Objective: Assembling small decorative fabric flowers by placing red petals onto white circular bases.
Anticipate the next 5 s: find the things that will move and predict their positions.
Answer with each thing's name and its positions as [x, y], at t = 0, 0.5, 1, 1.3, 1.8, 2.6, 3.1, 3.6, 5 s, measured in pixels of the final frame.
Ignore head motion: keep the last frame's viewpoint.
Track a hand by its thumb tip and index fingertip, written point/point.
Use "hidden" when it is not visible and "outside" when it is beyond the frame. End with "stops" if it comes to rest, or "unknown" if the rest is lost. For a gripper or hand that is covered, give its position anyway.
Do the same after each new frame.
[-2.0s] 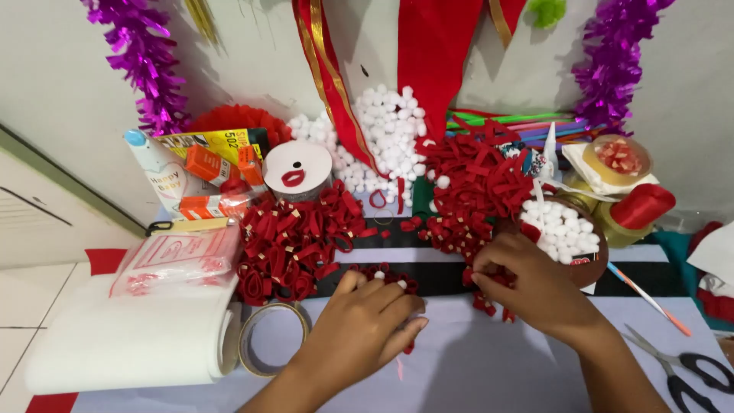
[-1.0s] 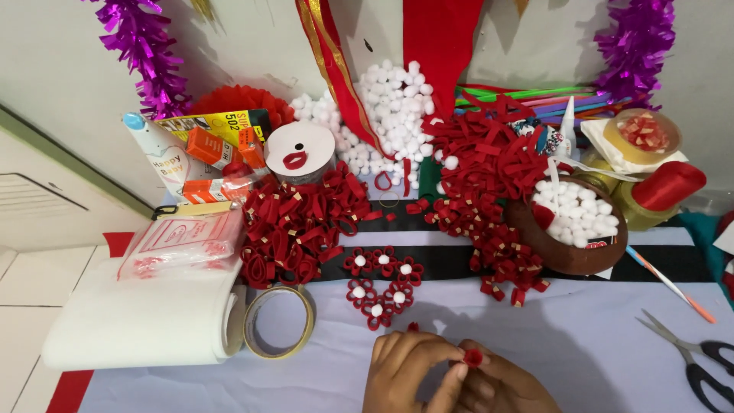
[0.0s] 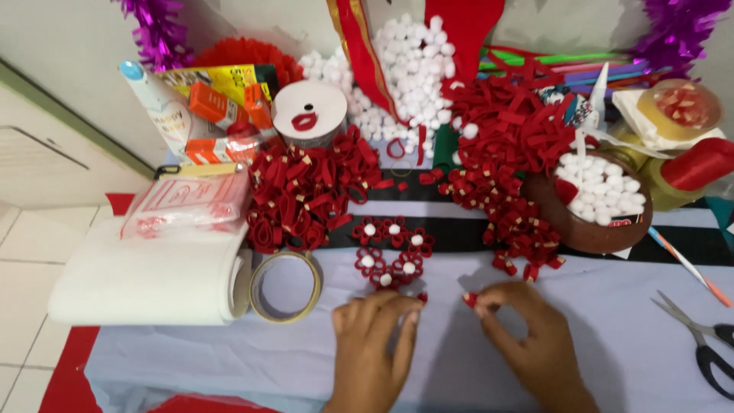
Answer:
red fabric loop petal: [470, 299] [437, 298] [428, 301] [424, 302] [426, 304] stops
red fabric loop petal: hidden hidden hidden hidden hidden hidden hidden [505, 268] [444, 308]
left hand: [413, 317]/[420, 306] [420, 311]/[416, 306] [418, 307]/[416, 302] [412, 305]/[412, 302] [412, 311]/[412, 304] [410, 315]/[411, 298] [395, 323]/[400, 306] [389, 319]/[393, 305] [417, 324]/[415, 321]
right hand: [481, 309]/[479, 310] [446, 306]/[443, 308] [436, 308]/[435, 306] [429, 309]/[431, 310] [429, 314]/[427, 305] [432, 312]/[428, 300] [540, 280]/[539, 266] [506, 276]/[513, 271] [453, 312]/[450, 312]

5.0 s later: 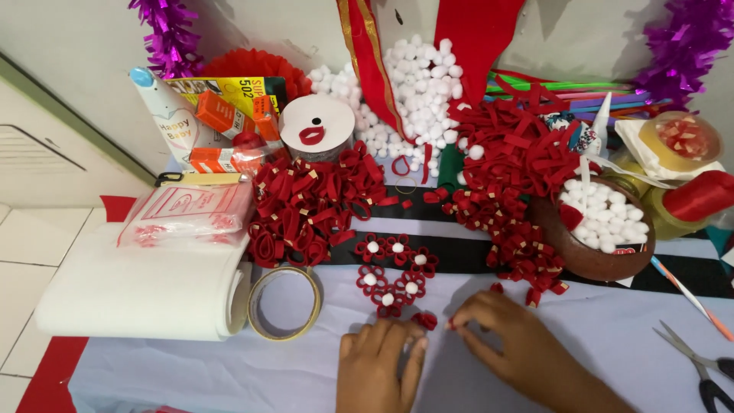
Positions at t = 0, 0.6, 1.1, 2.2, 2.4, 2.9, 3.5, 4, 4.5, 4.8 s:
red fabric loop petal: [451, 326] [443, 303] [444, 307] stops
red fabric loop petal: hidden hidden hidden hidden hidden hidden [495, 289] [471, 306] [443, 327] [437, 335]
left hand: [422, 342]/[420, 338] [425, 333]/[427, 324] [422, 321]/[425, 326] [428, 325]/[430, 309] [429, 325]/[435, 315] [427, 325]/[434, 312] [423, 334]/[419, 312] [425, 334]/[423, 313] [433, 347]/[431, 325] [431, 340]/[427, 336]
right hand: [458, 330]/[455, 330] [448, 310]/[447, 312] [451, 311]/[447, 311] [450, 312]/[449, 312] [450, 314]/[449, 317] [448, 314]/[447, 315] [505, 268]/[503, 266] [491, 286]/[498, 292] [451, 328]/[447, 329] [442, 337]/[439, 341]

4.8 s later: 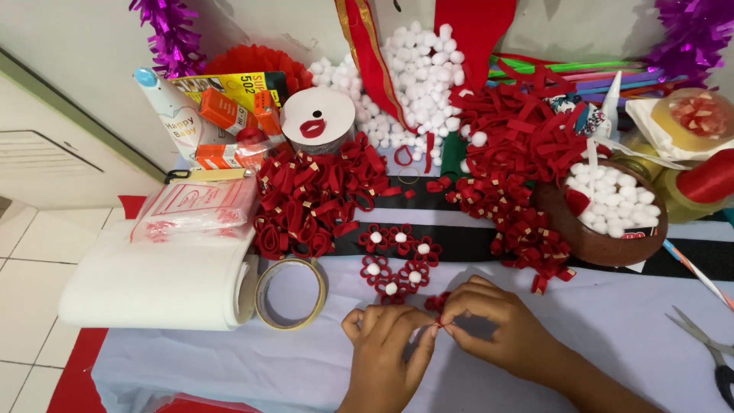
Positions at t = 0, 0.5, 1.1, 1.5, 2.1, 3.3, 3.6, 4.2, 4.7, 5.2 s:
red fabric loop petal: [439, 322] [439, 322] [446, 278] [442, 288] stops
red fabric loop petal: hidden hidden hidden hidden hidden hidden hidden hidden [494, 248] [472, 260]
left hand: [433, 328]/[430, 324] [436, 329]/[430, 326] [424, 315]/[423, 303] [425, 316]/[423, 302] [428, 317]/[426, 296] [431, 320]/[433, 305] [431, 320]/[433, 303] [429, 319]/[427, 297] stops
right hand: [444, 325]/[442, 328] [441, 325]/[439, 324] [455, 283]/[446, 280] [452, 286]/[443, 288] [453, 288]/[443, 295] [451, 291]/[444, 296] [460, 290]/[446, 288] [533, 242]/[519, 234] [501, 251]/[505, 246] [484, 270]/[479, 266]

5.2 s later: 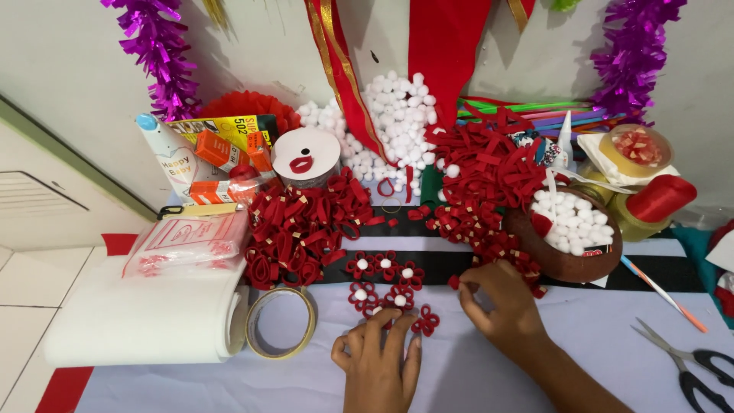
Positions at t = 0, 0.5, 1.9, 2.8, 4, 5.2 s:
red fabric loop petal: [454, 282] [451, 285] [447, 286] [448, 294] [460, 297] [457, 295]
left hand: [417, 342]/[413, 317] [419, 342]/[415, 319] [418, 340]/[413, 318] [434, 342]/[435, 320] [457, 299]/[453, 295] [448, 299]/[440, 300]
right hand: [465, 291]/[461, 287] [460, 290]/[459, 292] [456, 292]/[455, 293] [457, 294]/[456, 294] [464, 304]/[467, 309] [461, 298]/[455, 300]

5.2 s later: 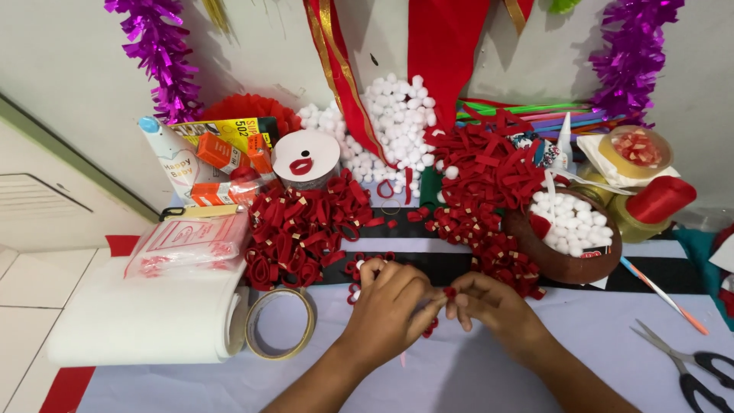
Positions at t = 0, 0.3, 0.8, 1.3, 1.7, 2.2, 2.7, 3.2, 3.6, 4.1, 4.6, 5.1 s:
red fabric loop petal: [450, 294] [448, 295] [445, 300] [443, 300] [409, 284] [413, 313] [413, 316] stops
left hand: [440, 297]/[432, 297] [446, 301]/[437, 306] [440, 298]/[441, 292] [446, 305]/[440, 299] [410, 289]/[409, 283] [404, 310]/[403, 305] [401, 313]/[399, 316] [404, 313]/[407, 306] [399, 312]/[406, 302] [395, 309]/[401, 309] [399, 315]/[411, 308] [403, 316]/[414, 310]
right hand: [455, 296]/[449, 299] [453, 298]/[453, 304] [453, 308]/[451, 305] [453, 308]/[452, 303] [452, 308]/[452, 315] [449, 308]/[447, 316] [447, 309]/[448, 316] [447, 309]/[445, 316] [445, 309]/[445, 317] [436, 320]/[429, 314] [435, 321]/[435, 318] [435, 321]/[435, 318]

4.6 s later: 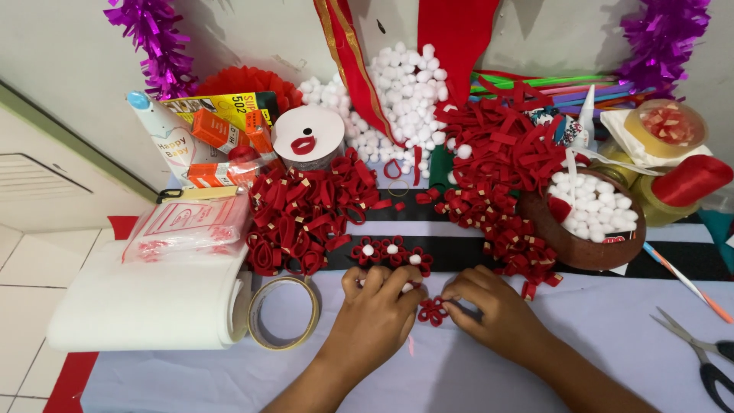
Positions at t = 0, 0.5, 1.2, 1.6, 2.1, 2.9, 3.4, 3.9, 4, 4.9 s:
left hand: [408, 300]/[421, 293] [413, 302]/[424, 296] [407, 299]/[417, 295] [428, 322]/[423, 301] [422, 313]/[417, 298] [431, 321]/[409, 303] [430, 325]/[411, 303] [432, 326]/[411, 301] [435, 315]/[408, 302] [407, 300]/[420, 306]
right hand: [445, 306]/[445, 303] [446, 306]/[446, 303] [446, 306]/[441, 298] [450, 325]/[443, 304] [446, 320]/[447, 312] [446, 309]/[442, 302] [442, 326]/[444, 312] [440, 320]/[443, 309] [444, 317]/[446, 303] [449, 308]/[437, 303]

